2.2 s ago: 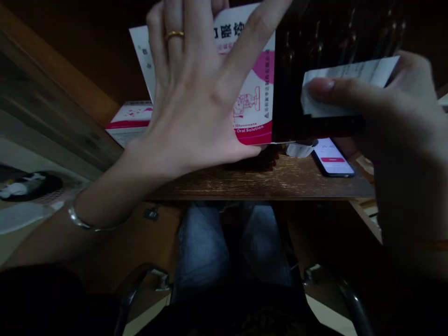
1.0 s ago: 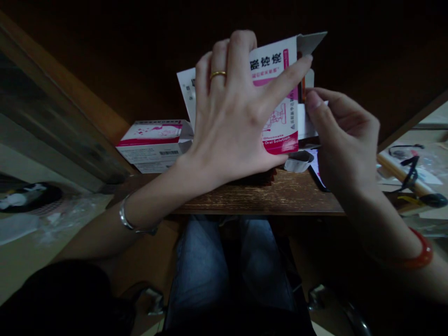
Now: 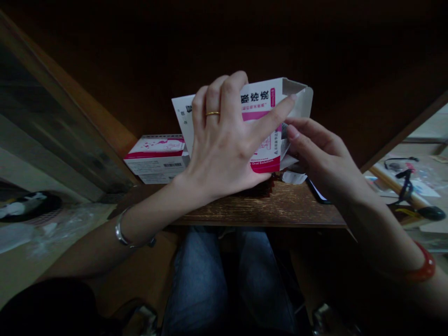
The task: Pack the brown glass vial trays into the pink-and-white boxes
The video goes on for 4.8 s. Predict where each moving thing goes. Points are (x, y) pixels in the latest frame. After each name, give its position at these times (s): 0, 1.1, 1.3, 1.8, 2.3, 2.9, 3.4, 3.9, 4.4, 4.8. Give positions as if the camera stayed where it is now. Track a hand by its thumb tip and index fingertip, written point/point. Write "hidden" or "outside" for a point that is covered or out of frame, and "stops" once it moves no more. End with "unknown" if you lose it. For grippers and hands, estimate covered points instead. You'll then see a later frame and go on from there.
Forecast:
pink-and-white medicine box: hidden (249, 111) (253, 116) (263, 129) (266, 134) (274, 99) (245, 141) stops
brown glass vial trays: (258, 189) (258, 189) (258, 189) (258, 189) (258, 189) (258, 189) (258, 189) (258, 189) (247, 170) (247, 164)
left hand: (274, 159)/(291, 99) (268, 157)/(282, 69) (269, 162)/(287, 77) (276, 162)/(298, 109) (276, 166)/(304, 98) (260, 120)/(261, 109) unknown
right hand: (288, 129)/(275, 126) (295, 128)/(289, 110) (289, 132)/(287, 117) (299, 139)/(294, 110) unknown

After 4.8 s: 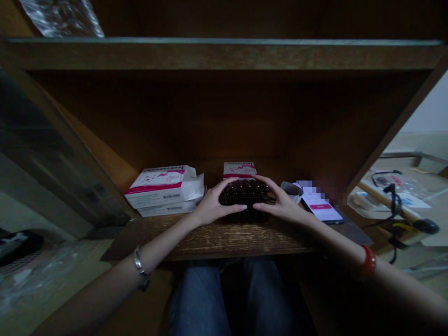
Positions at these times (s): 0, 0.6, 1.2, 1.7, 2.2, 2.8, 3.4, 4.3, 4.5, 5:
brown glass vial trays: (245, 192) (247, 195) (244, 184) (252, 183) (248, 184) (252, 181) (250, 172) (254, 176) (254, 178) (246, 183)
left hand: (245, 209)/(241, 181) (246, 216)/(241, 181) (241, 200)/(233, 173) (249, 215)/(233, 160) (241, 201)/(235, 176) (243, 183)/(240, 176) (241, 192)/(233, 164) (237, 173)/(245, 176) (250, 197)/(247, 175) (241, 197)/(229, 178)
right hand: (254, 209)/(252, 177) (254, 209)/(250, 183) (254, 199)/(266, 155) (261, 183)/(259, 175) (257, 198)/(259, 175) (262, 179)/(257, 177) (271, 187)/(267, 153) (268, 180)/(263, 174) (264, 185)/(261, 174) (260, 199)/(263, 154)

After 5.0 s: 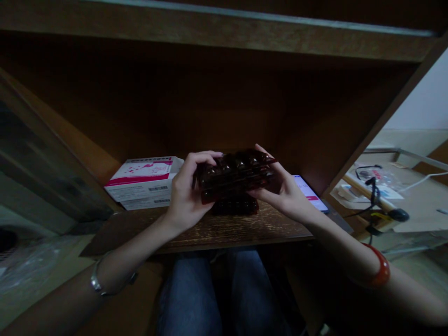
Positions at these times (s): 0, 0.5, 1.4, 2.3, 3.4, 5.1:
brown glass vial trays: (235, 175) (236, 182) (230, 167) (232, 172) (233, 173) (264, 149)
folded white paper leaflet: hidden hidden (280, 181) (284, 149) (249, 173) (281, 152)
left hand: (230, 189)/(217, 169) (221, 182)/(209, 157) (229, 173)/(227, 167) (231, 176)/(230, 172) (236, 181)/(232, 176) (176, 193)/(174, 159)
right hand: (248, 191)/(253, 146) (249, 190)/(241, 181) unknown

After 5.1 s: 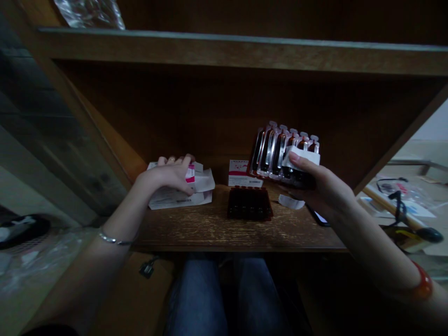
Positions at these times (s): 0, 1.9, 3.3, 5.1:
pink-and-white medicine box: (171, 177) (224, 184) (235, 196) (248, 162)
left hand: (194, 193)/(194, 162) (253, 205)/(256, 153) (258, 209)/(263, 165) (247, 181)/(242, 172)

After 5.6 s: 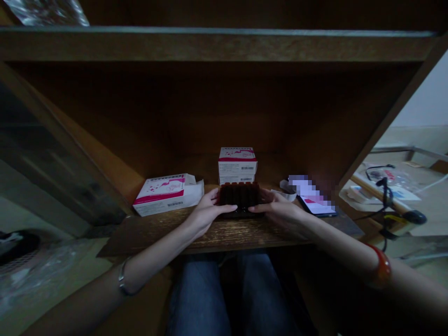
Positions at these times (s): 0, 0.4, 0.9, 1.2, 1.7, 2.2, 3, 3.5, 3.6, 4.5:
left hand: (240, 207)/(232, 188) (240, 220)/(224, 187) (237, 201)/(232, 191) (239, 209)/(230, 187) (233, 209)/(227, 189) (233, 211)/(234, 198) (234, 199)/(237, 202) (238, 211)/(232, 189) (239, 214)/(234, 192) (235, 212)/(236, 192)
right hand: (249, 209)/(245, 191) (253, 225)/(246, 195) (251, 199)/(248, 195) (251, 208)/(254, 187) (253, 213)/(257, 179) (265, 193)/(253, 203) (260, 206)/(255, 202) (255, 211)/(257, 190) (255, 211)/(257, 188) (261, 197)/(255, 197)

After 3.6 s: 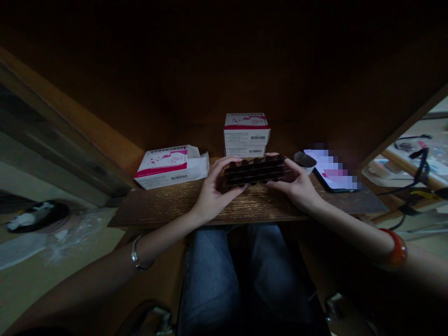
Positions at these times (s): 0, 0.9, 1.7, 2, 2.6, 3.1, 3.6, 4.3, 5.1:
pink-and-white medicine box: (167, 166) (167, 166) (167, 166) (167, 166) (167, 166) (167, 166) (167, 166) (178, 174) (195, 173)
brown glass vial trays: (255, 171) (251, 174) (244, 173) (243, 171) (243, 172) (238, 167) (245, 172) (249, 166) (257, 168)
folded white paper leaflet: (305, 163) (305, 163) (295, 170) (292, 171) (259, 167) (254, 156) (258, 177) (267, 167) (270, 171)
left hand: (246, 188)/(241, 164) (242, 186)/(243, 163) (242, 179)/(240, 168) (243, 176)/(239, 168) (245, 178)/(242, 166) (237, 168)/(236, 160) (240, 172)/(237, 157) (205, 188)/(207, 154) (228, 188)/(238, 143)
right hand: (264, 184)/(267, 159) (272, 169)/(265, 169) (273, 168)/(266, 159) (297, 171)/(292, 173) (253, 176)/(265, 173) (253, 158)/(259, 180) (246, 180)/(245, 173) (253, 165)/(247, 163) (251, 169)/(251, 159)

